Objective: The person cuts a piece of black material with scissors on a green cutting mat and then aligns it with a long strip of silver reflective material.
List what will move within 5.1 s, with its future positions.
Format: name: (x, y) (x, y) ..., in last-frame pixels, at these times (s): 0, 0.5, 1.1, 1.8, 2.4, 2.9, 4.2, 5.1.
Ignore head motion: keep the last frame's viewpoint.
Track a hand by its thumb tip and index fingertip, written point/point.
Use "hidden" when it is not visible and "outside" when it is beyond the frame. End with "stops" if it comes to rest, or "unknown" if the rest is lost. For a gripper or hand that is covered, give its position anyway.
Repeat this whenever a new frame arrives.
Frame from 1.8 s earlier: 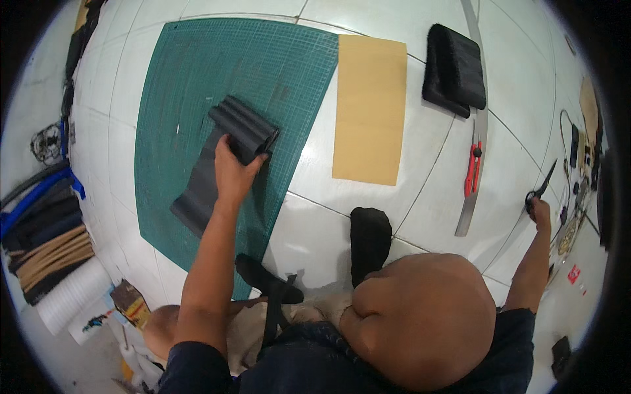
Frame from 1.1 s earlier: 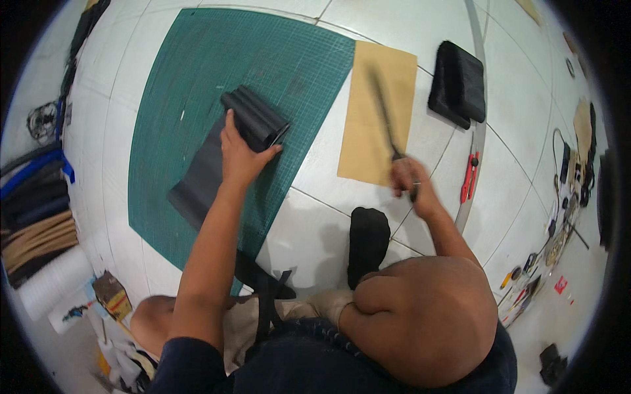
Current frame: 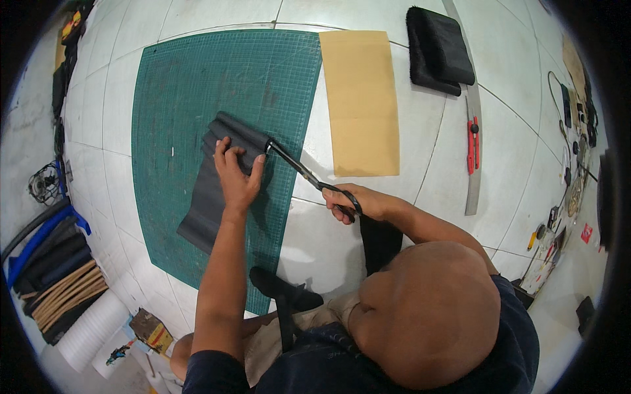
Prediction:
large black scissors: (314, 180) (298, 164) (299, 163) (290, 157) (271, 144) (279, 125) (300, 157) (279, 145)
left hand: (262, 158)/(243, 151) (265, 158)/(245, 152) (269, 160)/(248, 153) (270, 159)/(250, 151) (270, 158)/(250, 149) (274, 160)/(243, 145) (264, 156)/(245, 138) (267, 157)/(247, 139)
right hand: (325, 190)/(333, 209) (309, 178)/(325, 195) (314, 183)/(330, 193) (298, 171)/(317, 182) (274, 154)/(294, 165) (288, 150)/(309, 161) (322, 163)/(332, 186) (297, 147)/(314, 171)

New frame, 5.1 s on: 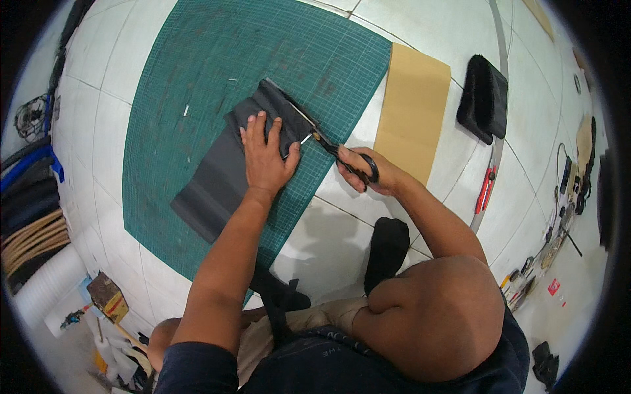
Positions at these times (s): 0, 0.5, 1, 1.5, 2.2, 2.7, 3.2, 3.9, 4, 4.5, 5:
large black scissors: (319, 138) (314, 131) (340, 121) (358, 180) (337, 169) (328, 160) (314, 144) (302, 131) (300, 131) (306, 113) (363, 143)
left hand: (294, 145)/(279, 120) (293, 145)/(279, 120) (295, 150)/(267, 117) (281, 154)/(240, 118) (283, 138)/(269, 115) (284, 138)/(269, 117) unknown
right hand: (342, 146)/(345, 174) (323, 133)/(329, 160) (349, 145)/(355, 168) (368, 211)/(375, 223) (358, 181)/(356, 206) (349, 172)/(351, 196) (330, 153)/(337, 178) (313, 137)/(322, 162) (311, 140)/(324, 162) (307, 127)/(321, 148) (359, 168)/(362, 187)

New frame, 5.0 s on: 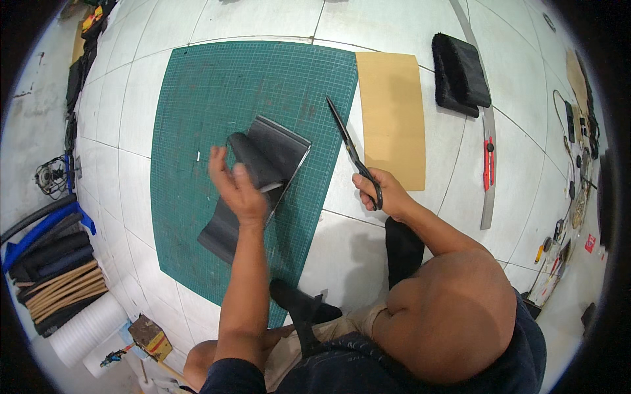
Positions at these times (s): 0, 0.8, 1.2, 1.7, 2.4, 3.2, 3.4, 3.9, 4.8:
large black scissors: (352, 151) (338, 184) (338, 176) (333, 160) (322, 160) (299, 147) (296, 149) (285, 135) (456, 185)
left hand: (247, 164)/(233, 147) (294, 174)/(265, 151) (292, 175)/(267, 155) stops
right hand: (353, 175)/(362, 192) (359, 196)/(358, 221) (360, 177)/(364, 204) (352, 158)/(359, 188) (343, 168)/(359, 188) (308, 146)/(324, 174) (308, 153)/(325, 172) (300, 146)/(320, 163) (464, 221)/(471, 205)

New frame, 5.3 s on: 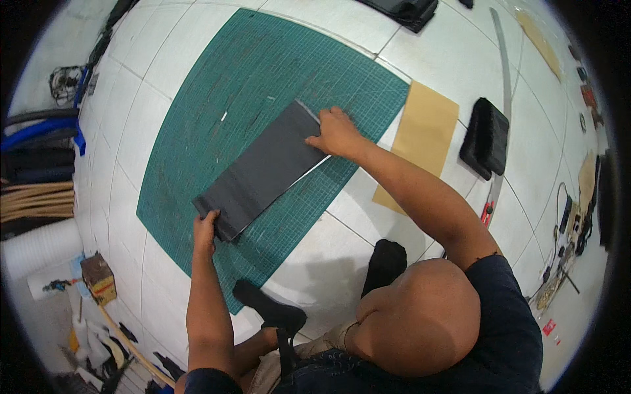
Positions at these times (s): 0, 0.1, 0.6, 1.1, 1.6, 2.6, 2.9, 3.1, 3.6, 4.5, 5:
folded stack of black material: (264, 169) (267, 171) (266, 171) (319, 172) (387, 159) (384, 157) (385, 158) (376, 184) (394, 159) (402, 157) (402, 157)
long black strip with silver side: hidden hidden hidden hidden hidden hidden hidden (362, 132) (292, 134) stops
left hand: (215, 209)/(211, 210) (219, 207)/(215, 208) (224, 208)/(223, 204) (276, 213)/(273, 207) (348, 207)/(322, 197) (346, 205)/(338, 214) (345, 187)/(342, 181) (304, 133)/(300, 127) (238, 177)/(236, 177) (259, 189)/(255, 179) (243, 189)/(244, 183)
right hand: (311, 141)/(325, 122) (318, 142)/(330, 121) (315, 140)/(327, 123) (380, 133)/(387, 113) (445, 121)/(454, 107) (444, 123)/(452, 109) (451, 120)/(463, 104) (428, 145)/(437, 127) (406, 186)/(408, 171) (299, 222)/(306, 208) (286, 159)/(303, 155)

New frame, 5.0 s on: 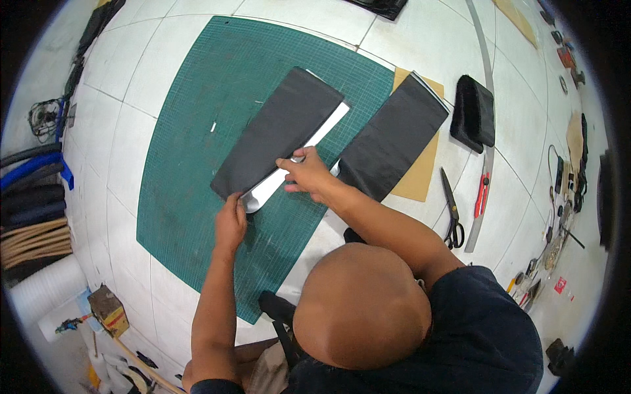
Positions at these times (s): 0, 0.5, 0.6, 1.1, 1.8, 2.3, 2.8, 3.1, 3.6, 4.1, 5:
long black strip with silver side: (280, 136) (277, 136) (275, 137) (281, 129) (257, 165) (226, 202) (248, 192) (249, 190) (250, 186) (252, 185) (253, 182)
left hand: (239, 201)/(239, 195) (237, 202)/(238, 195) (239, 205)/(237, 197) (301, 143)/(275, 119) (178, 183)/(177, 176) (164, 276)/(158, 272) (200, 285)/(201, 284) (200, 279)/(195, 278) (197, 281)/(192, 278) (198, 279)/(194, 278) (197, 273)/(197, 276)
right hand: (278, 164)/(293, 157) (308, 114)/(331, 109) (311, 110)/(333, 108) (286, 117)/(299, 97) (325, 100)/(334, 88) (326, 99)/(334, 92) (335, 84)/(340, 79) (342, 79)/(345, 62) (335, 76)/(335, 64) (337, 76)/(339, 66) (340, 73)/(340, 64)

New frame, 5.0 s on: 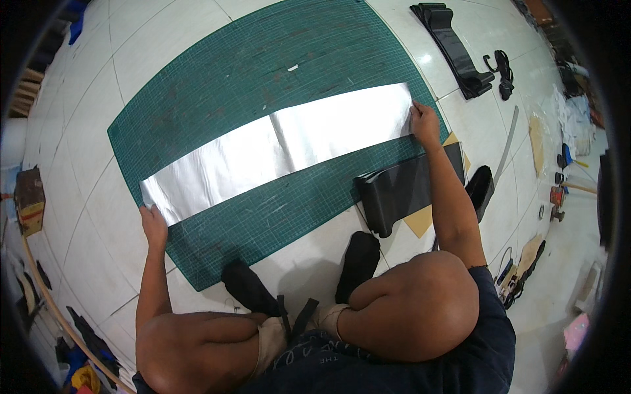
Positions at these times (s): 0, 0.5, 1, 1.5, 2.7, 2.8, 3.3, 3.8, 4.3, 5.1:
long black strip with silver side: (280, 143) (273, 146) (267, 151) (269, 146) (281, 133) stops
left hand: (153, 205)/(151, 208) (149, 213)/(147, 215) (150, 217)/(151, 216) (139, 211)/(130, 203) (372, 209)/(356, 205) (372, 207)/(358, 203) (373, 201)/(359, 201) (374, 208)/(350, 200) (411, 218)/(419, 197) (400, 193)/(401, 184)
right hand: (411, 107)/(414, 101) (405, 105)/(407, 99) (408, 104)/(411, 98) (403, 100)/(408, 94) (379, 228)/(381, 222) (386, 234)/(385, 237) (372, 243)/(374, 233) (373, 230)/(368, 229) (378, 225)/(385, 214) (360, 230)/(365, 215)

